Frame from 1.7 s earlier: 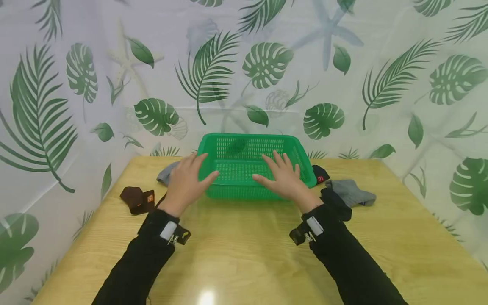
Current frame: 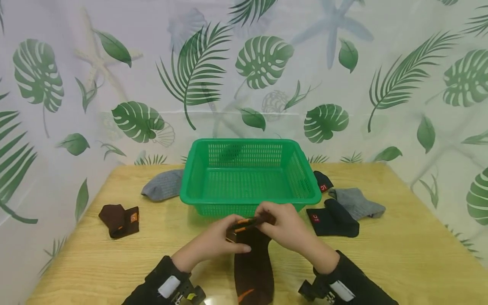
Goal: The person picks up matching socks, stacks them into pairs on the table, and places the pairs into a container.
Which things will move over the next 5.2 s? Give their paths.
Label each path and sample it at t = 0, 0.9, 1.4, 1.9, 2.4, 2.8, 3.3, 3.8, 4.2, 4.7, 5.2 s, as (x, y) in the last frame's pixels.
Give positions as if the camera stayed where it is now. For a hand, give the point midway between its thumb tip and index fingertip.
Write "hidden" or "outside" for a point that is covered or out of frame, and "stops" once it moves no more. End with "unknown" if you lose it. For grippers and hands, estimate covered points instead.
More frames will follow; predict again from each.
brown sock with orange logo: (253, 258) (244, 243) (237, 246) (239, 251) stops
brown sock with orange logo: (119, 220) (119, 220) (119, 220) (119, 220) (119, 220) (119, 220) (119, 220) (127, 225) (140, 239) (215, 240) (242, 244)
left hand: (258, 228) (237, 240) (240, 266) (228, 253) (219, 263) (221, 263) (191, 224) (143, 217) (156, 215) (228, 203) (236, 208)
right hand: (262, 217) (271, 227) (265, 262) (265, 265) (268, 268) (267, 270) (269, 262) (275, 268) (272, 270) (250, 235) (261, 233)

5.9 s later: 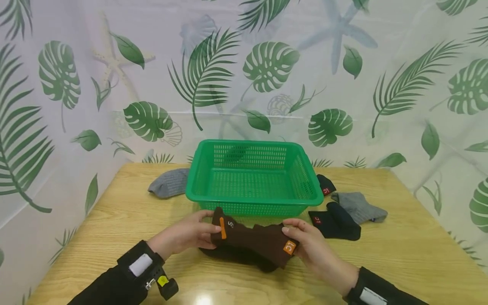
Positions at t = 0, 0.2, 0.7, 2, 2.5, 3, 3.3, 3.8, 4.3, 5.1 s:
brown sock with orange logo: (253, 240) (254, 252) (253, 254) (249, 245) (248, 249) (250, 248) (250, 248) (250, 248) (251, 252) (251, 253)
left hand: (229, 215) (227, 228) (232, 255) (229, 222) (227, 231) (244, 245) (249, 268) (251, 263) (231, 231) (233, 234)
right hand: (285, 219) (284, 229) (281, 273) (286, 213) (287, 221) (272, 239) (267, 270) (265, 257) (290, 226) (285, 230)

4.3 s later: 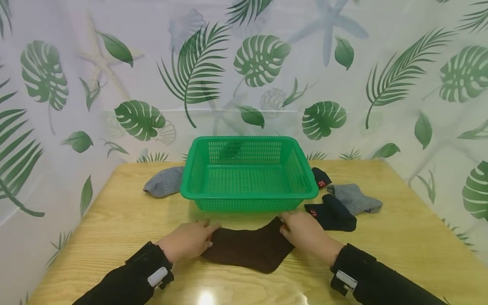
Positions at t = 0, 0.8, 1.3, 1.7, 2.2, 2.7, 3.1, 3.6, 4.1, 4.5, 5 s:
left hand: (227, 227) (229, 231) (250, 262) (250, 260) (224, 228) (213, 224) (216, 228) (253, 262) (253, 251) (253, 246) (251, 247)
right hand: (286, 220) (281, 224) (285, 219) (286, 221) (289, 233) (292, 224) (290, 225) (268, 258) (269, 251) (270, 254) (272, 262)

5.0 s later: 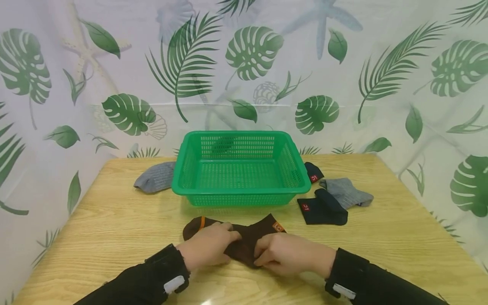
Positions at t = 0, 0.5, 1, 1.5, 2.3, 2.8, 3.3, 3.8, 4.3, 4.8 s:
brown sock with orange logo: (244, 239) (241, 242) (239, 244) (236, 242) (236, 227) (239, 169) (239, 149) (242, 167) (241, 177) (237, 175)
left hand: (244, 242) (243, 263) (225, 230) (208, 220) (204, 207) (208, 150) (216, 136) (220, 155) (224, 164) (229, 137)
right hand: (264, 257) (269, 260) (272, 224) (279, 221) (281, 207) (282, 158) (273, 138) (274, 155) (275, 166) (267, 143)

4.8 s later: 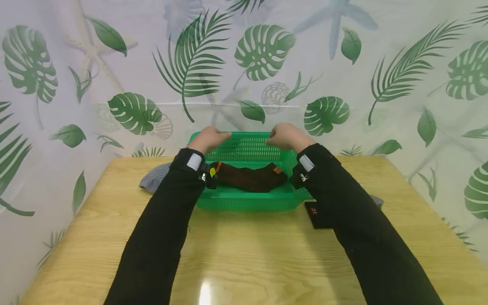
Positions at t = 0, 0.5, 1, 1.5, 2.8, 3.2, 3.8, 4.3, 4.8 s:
gray sock with blue logo: (153, 179) (168, 180) (162, 186) (219, 245) (257, 236) (251, 255) (248, 249) (253, 254) (258, 266)
left hand: (235, 138) (188, 166) (180, 198) (229, 255) (232, 224) (227, 218) (244, 229) (243, 241) (228, 249)
right hand: (275, 144) (276, 184) (281, 221) (273, 238) (297, 190) (289, 219) (274, 229) (277, 231) (279, 249)

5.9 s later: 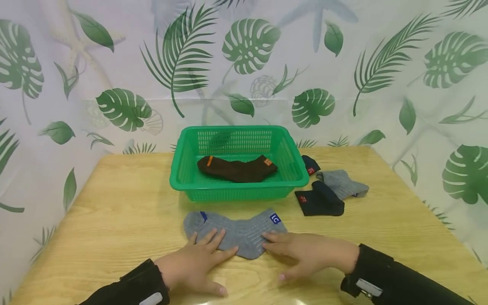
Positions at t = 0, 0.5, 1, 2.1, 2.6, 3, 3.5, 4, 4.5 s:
gray sock with blue logo: (343, 184) (337, 183) hidden (255, 215) (249, 221) (244, 226) (244, 225) (245, 211) (239, 220)
left hand: (242, 260) (248, 249) (236, 231) (237, 197) (225, 199) (209, 213) (213, 230) (208, 210) (199, 223)
right hand: (276, 248) (342, 186) unknown

